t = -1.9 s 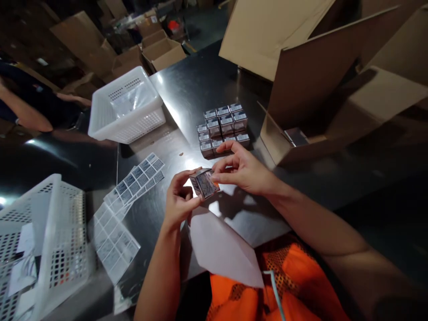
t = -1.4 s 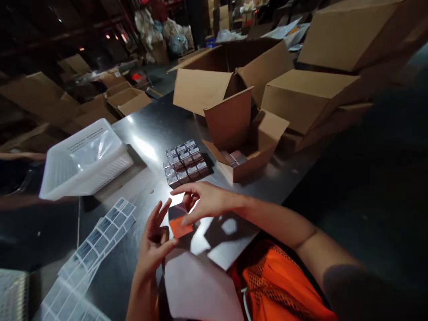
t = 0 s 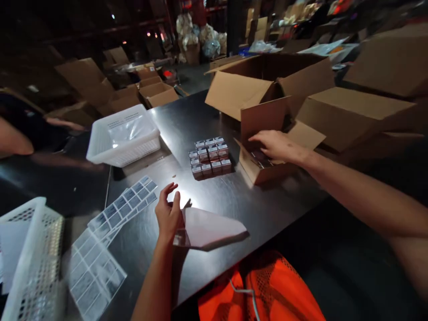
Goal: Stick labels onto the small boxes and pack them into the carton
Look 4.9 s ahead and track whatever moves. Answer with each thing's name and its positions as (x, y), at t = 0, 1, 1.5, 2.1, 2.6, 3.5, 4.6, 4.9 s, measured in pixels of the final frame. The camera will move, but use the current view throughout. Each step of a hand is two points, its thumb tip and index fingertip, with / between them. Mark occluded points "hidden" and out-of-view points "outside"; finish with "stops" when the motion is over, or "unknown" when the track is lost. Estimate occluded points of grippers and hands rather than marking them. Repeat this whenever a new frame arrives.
small dark box: (203, 153) (203, 153) (201, 152) (183, 188) (195, 193) (193, 194) (166, 190) (172, 186)
white-backed label sheet: (211, 228) (194, 214) (208, 222) (219, 234) (223, 232) (222, 230) (211, 204) (187, 224)
left hand: (178, 190)/(174, 184) (154, 190)/(162, 194) (170, 190)/(174, 192) (190, 196)/(178, 181) (197, 200)/(188, 186) (199, 200)/(188, 186) (172, 188)/(158, 190) (179, 193)/(165, 186)
right hand: (257, 147)/(246, 144) (183, 196)/(181, 199) (207, 156)/(196, 138) unknown

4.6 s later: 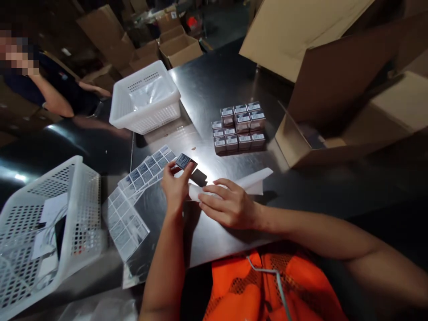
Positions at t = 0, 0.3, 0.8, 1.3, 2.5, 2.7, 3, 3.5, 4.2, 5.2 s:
small dark box: (185, 164) (192, 161) (221, 172) (221, 171) (307, 177) (399, 101) (354, 139) hidden hidden hidden
white-backed label sheet: (234, 186) (207, 207) (243, 234) (243, 234) (244, 245) (237, 237) (238, 235) (228, 202) (215, 187) (203, 177)
left hand: (191, 163)/(177, 163) (198, 170)/(184, 160) (219, 184)/(205, 164) (221, 184)/(206, 164) (223, 195)/(206, 159) (215, 184)/(197, 157) (212, 177)/(200, 156) (181, 164)/(173, 154) (195, 169)/(195, 171) (179, 172)/(179, 171)
right hand: (205, 205)/(203, 209) (223, 213)/(222, 217) (226, 166)/(232, 148) (225, 166)/(236, 150) (282, 182)/(269, 159) (363, 126)/(354, 99) (347, 145)/(348, 143) (289, 134)/(285, 114) (201, 173)/(199, 168) (212, 164)/(209, 161)

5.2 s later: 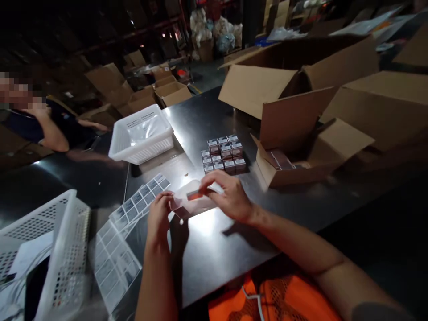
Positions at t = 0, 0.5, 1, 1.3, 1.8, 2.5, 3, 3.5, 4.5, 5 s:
small dark box: (223, 141) (218, 140) (187, 185) (195, 193) (202, 199) (202, 199) (164, 190) (169, 185) (172, 185) (199, 190)
white-backed label sheet: (194, 200) (198, 247) (208, 265) (217, 251) (218, 254) (219, 254) (207, 220) (215, 209) (220, 233) (221, 249)
left hand: (172, 197)/(173, 196) (173, 193)/(178, 193) (193, 196)/(182, 183) (200, 198)/(185, 186) (204, 203)/(196, 188) (206, 203)/(197, 188) (176, 189)/(157, 186) (180, 184)/(163, 184) (180, 187)/(162, 182) (202, 200)/(193, 180)
right hand: (200, 186)/(198, 184) (213, 149)/(203, 122) (193, 201)/(185, 186) (206, 181)/(207, 179) (203, 195)/(206, 168) (205, 194)/(208, 169) (192, 207)/(195, 186) (198, 203)/(193, 197) (200, 188)/(202, 187) (201, 206)/(203, 162)

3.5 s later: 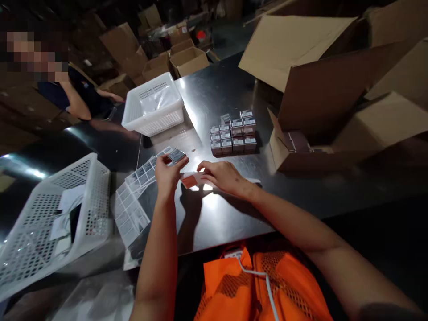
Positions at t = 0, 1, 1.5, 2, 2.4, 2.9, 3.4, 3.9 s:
small dark box: (176, 158) (176, 157) (197, 164) (204, 162) (203, 167) (198, 168) (205, 172) (206, 172)
white-backed label sheet: (217, 185) (219, 206) (218, 218) (213, 216) (205, 221) (207, 224) stops
left hand: (186, 158)/(171, 156) (185, 160)/(169, 153) (204, 174)/(199, 155) (206, 170)/(200, 152) (214, 182)/(203, 156) (209, 176)/(199, 159) (214, 180)/(205, 163) (215, 180)/(206, 164)
right hand: (201, 177)/(198, 171) (203, 161)/(205, 160) (202, 179)/(209, 135) (205, 167)/(212, 143) (208, 174)/(207, 153) (211, 162)/(217, 141) (209, 168)/(215, 147) (209, 169)/(217, 148)

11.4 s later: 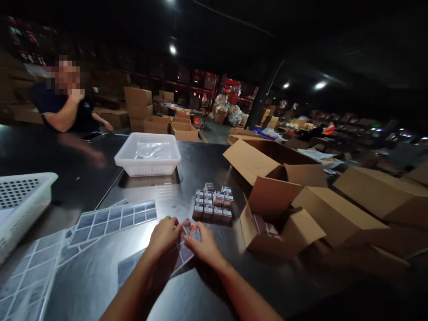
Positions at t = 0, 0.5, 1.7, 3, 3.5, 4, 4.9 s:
small dark box: (219, 198) (219, 198) (206, 191) (203, 240) (202, 241) (170, 211) (174, 221)
sheet of dark labels: (160, 259) (163, 252) (153, 272) (163, 269) (163, 272) (140, 257) (138, 276)
left hand: (182, 223)/(179, 229) (187, 232)/(183, 240) (190, 226)/(184, 214) (193, 245)/(200, 227) (195, 246)/(199, 227) (173, 216)/(161, 204) (179, 222)/(170, 217)
right hand: (189, 238)/(191, 232) (196, 239)/(195, 229) (209, 215)/(204, 195) (209, 231)/(219, 217) (207, 229)/(221, 215) (183, 263)/(183, 245) (185, 259)/(178, 257)

